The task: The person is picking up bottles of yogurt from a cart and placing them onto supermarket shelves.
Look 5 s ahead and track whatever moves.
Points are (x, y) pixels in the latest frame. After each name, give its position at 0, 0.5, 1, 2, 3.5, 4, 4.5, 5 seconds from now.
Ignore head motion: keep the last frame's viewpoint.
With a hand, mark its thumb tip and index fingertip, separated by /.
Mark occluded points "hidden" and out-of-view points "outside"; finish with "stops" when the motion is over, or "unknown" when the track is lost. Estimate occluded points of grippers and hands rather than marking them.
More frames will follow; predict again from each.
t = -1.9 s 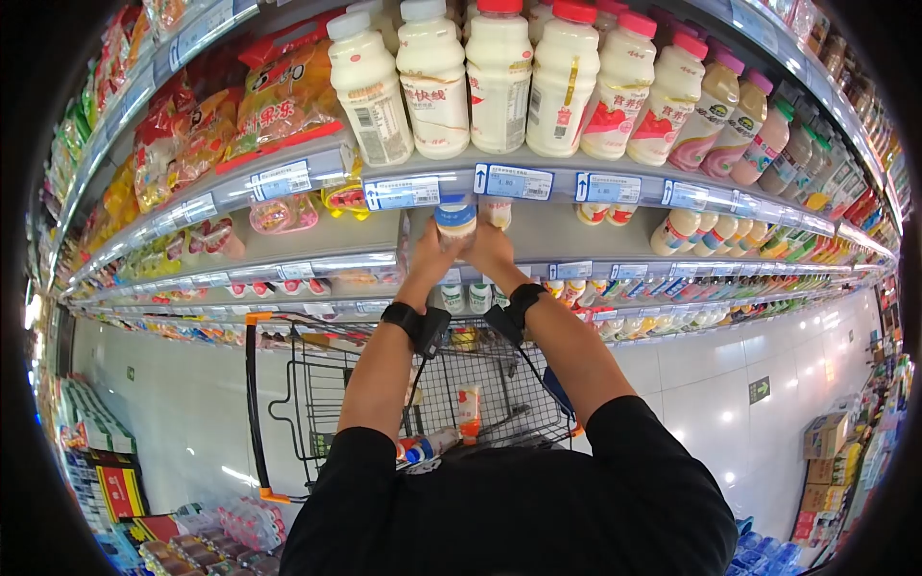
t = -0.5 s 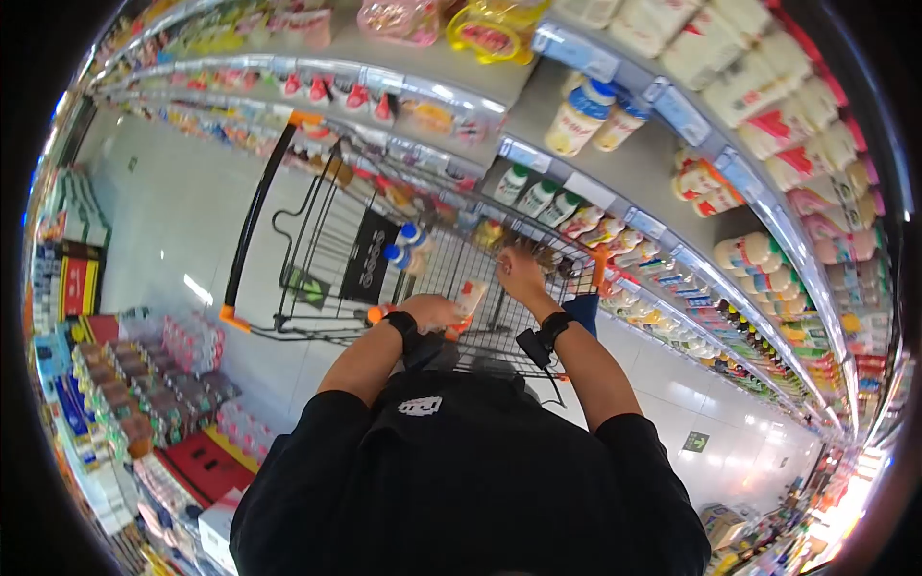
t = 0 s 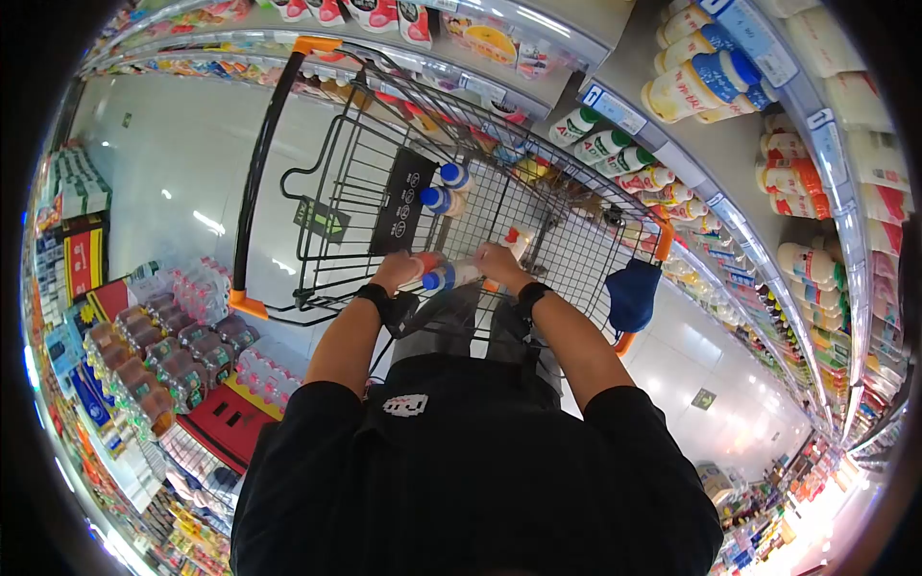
blue-capped yogurt bottle: (451, 275) (455, 271) (466, 266) (474, 273) (800, 553) (820, 529) (824, 409) (799, 321)
left hand: (419, 265)/(424, 263) (444, 293)/(443, 271) (458, 269)/(457, 268) (456, 287)/(457, 254) (728, 451)/(740, 384) (738, 445)/(755, 362) (730, 344)/(730, 291) (702, 282)/(714, 236)
right hand: (472, 262)/(478, 260) (448, 289)/(440, 270) (462, 277)/(462, 257) (477, 283)/(475, 259) (768, 477)/(831, 402) (801, 448)/(836, 387) (778, 302)/(785, 260) (718, 264)/(741, 239)

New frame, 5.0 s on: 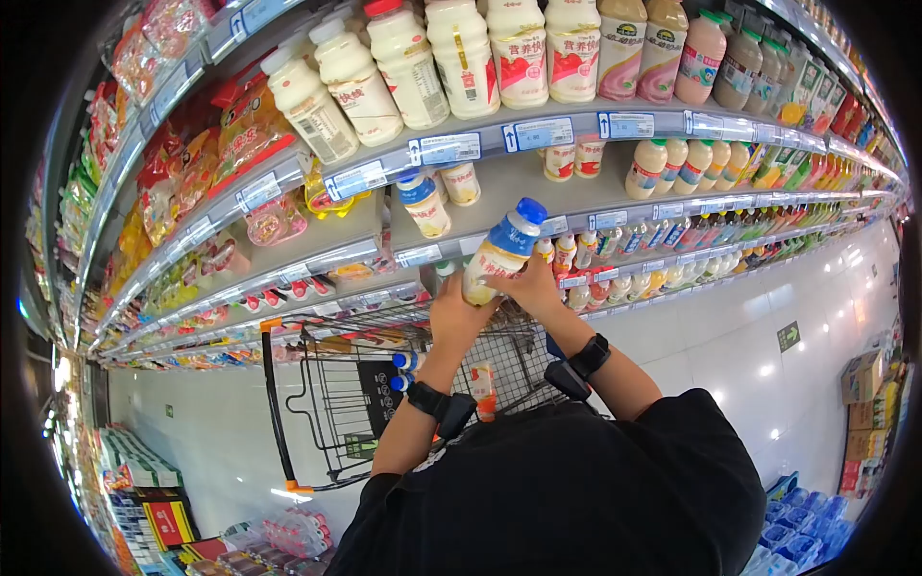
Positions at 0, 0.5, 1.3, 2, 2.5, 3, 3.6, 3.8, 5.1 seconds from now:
blue-capped yogurt bottle: (503, 252) (474, 221) (462, 192) stops
left hand: (497, 300)/(468, 271) (482, 247)/(461, 212) (435, 228)/(411, 222) (438, 217)/(414, 197) stops
right hand: (487, 281)/(505, 247) (477, 223)/(486, 191) (463, 212)/(477, 185) stops

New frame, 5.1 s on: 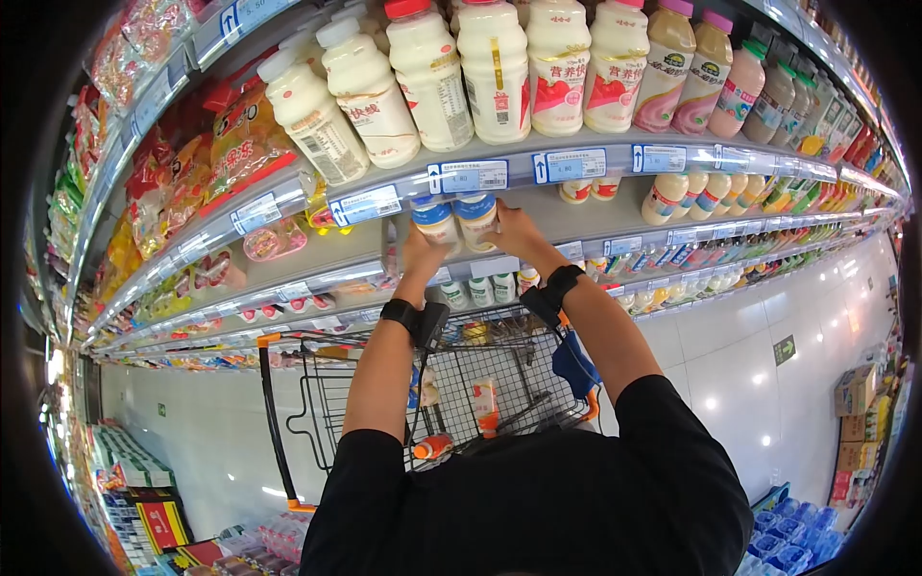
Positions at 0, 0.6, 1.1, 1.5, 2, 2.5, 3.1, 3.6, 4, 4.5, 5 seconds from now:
orange-capped yogurt bottle: (486, 406) (486, 406) (486, 406) (486, 406) (486, 406) (486, 406) (486, 406) (486, 406) (482, 404) (457, 414) (491, 447)
left hand: (451, 244)/(428, 219) (452, 244)/(425, 219) (450, 250)/(422, 230) (448, 252)/(425, 232) (439, 276)/(408, 253) (451, 437)/(445, 432) (453, 452)/(449, 453) (466, 393)/(471, 398) (483, 397)/(488, 397) (464, 403)/(467, 408) (498, 433)/(505, 436)
right hand: (484, 238)/(495, 209) (485, 239)/(495, 206) (508, 239)/(516, 220) (525, 289)/(524, 274) (527, 389)/(534, 393) (532, 412)/(539, 411) (501, 426)/(507, 425) (492, 410)/(499, 407) (475, 411)/(484, 409) (462, 430)/(462, 413) (517, 437)/(509, 412)

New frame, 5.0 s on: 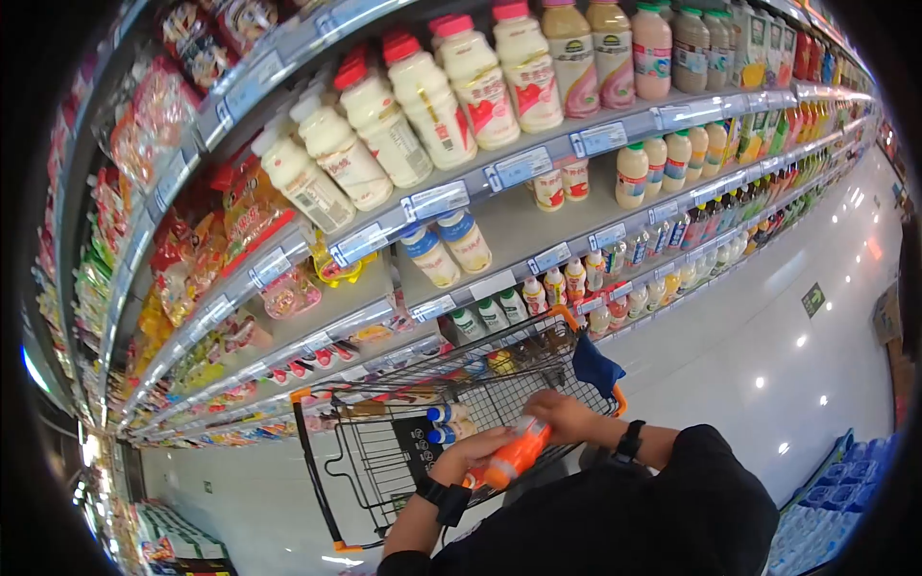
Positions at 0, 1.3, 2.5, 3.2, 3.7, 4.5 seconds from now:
orange-capped yogurt bottle: (516, 451) (760, 269) (778, 279) (780, 282) (760, 261) (707, 326)
left hand: (519, 434)/(530, 439) (769, 302)/(752, 248) (769, 330)/(752, 264) (765, 341)/(757, 277) (742, 292)/(721, 270) (694, 366)/(691, 303)
right hand: (540, 437)/(526, 412) (740, 341)/(735, 289) (781, 333)/(724, 320) (779, 336)/(725, 322) (737, 318)/(729, 297) (662, 383)/(654, 338)

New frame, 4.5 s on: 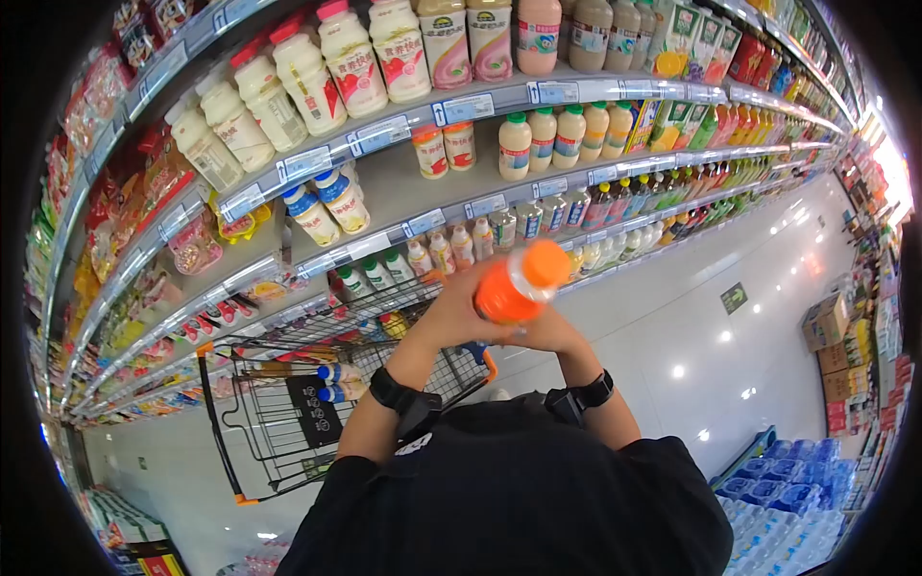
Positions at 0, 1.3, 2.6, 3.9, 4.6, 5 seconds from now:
orange-capped yogurt bottle: (516, 285) (464, 164) (473, 151) stops
left hand: (518, 329)/(518, 265) (476, 171)/(457, 151) (474, 172)/(453, 155) (319, 415)/(318, 414) (340, 420)/(334, 416) (351, 394)/(332, 371)
right hand: (492, 344)/(485, 298) (467, 171)/(473, 146) (470, 176)/(475, 155) (319, 395)/(309, 393) (334, 399)/(328, 389) (341, 389)/(326, 380)

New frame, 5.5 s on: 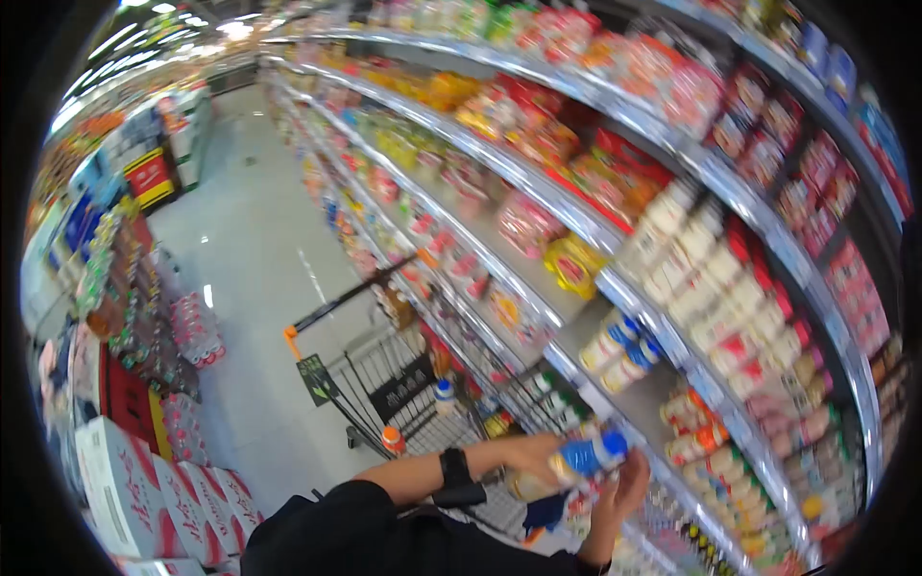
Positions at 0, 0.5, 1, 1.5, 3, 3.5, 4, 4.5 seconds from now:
blue-capped yogurt bottle: (582, 459) (620, 428) (643, 435) (631, 419) (605, 427) (611, 439) (616, 449) (617, 431)
left hand: (548, 489)/(573, 461) (640, 458)/(655, 432) (645, 447)/(670, 423) (654, 447)/(661, 396) (617, 460)/(624, 429) (625, 465)/(635, 449) (631, 476)/(641, 451) (635, 465)/(645, 438)
right hand: (609, 474)/(631, 451) (612, 505)/(613, 465) (672, 477)/(609, 478) (649, 468)/(604, 434) (631, 462)/(603, 462) (633, 475)/(611, 468) (636, 485)/(616, 474) (610, 467)/(623, 459)

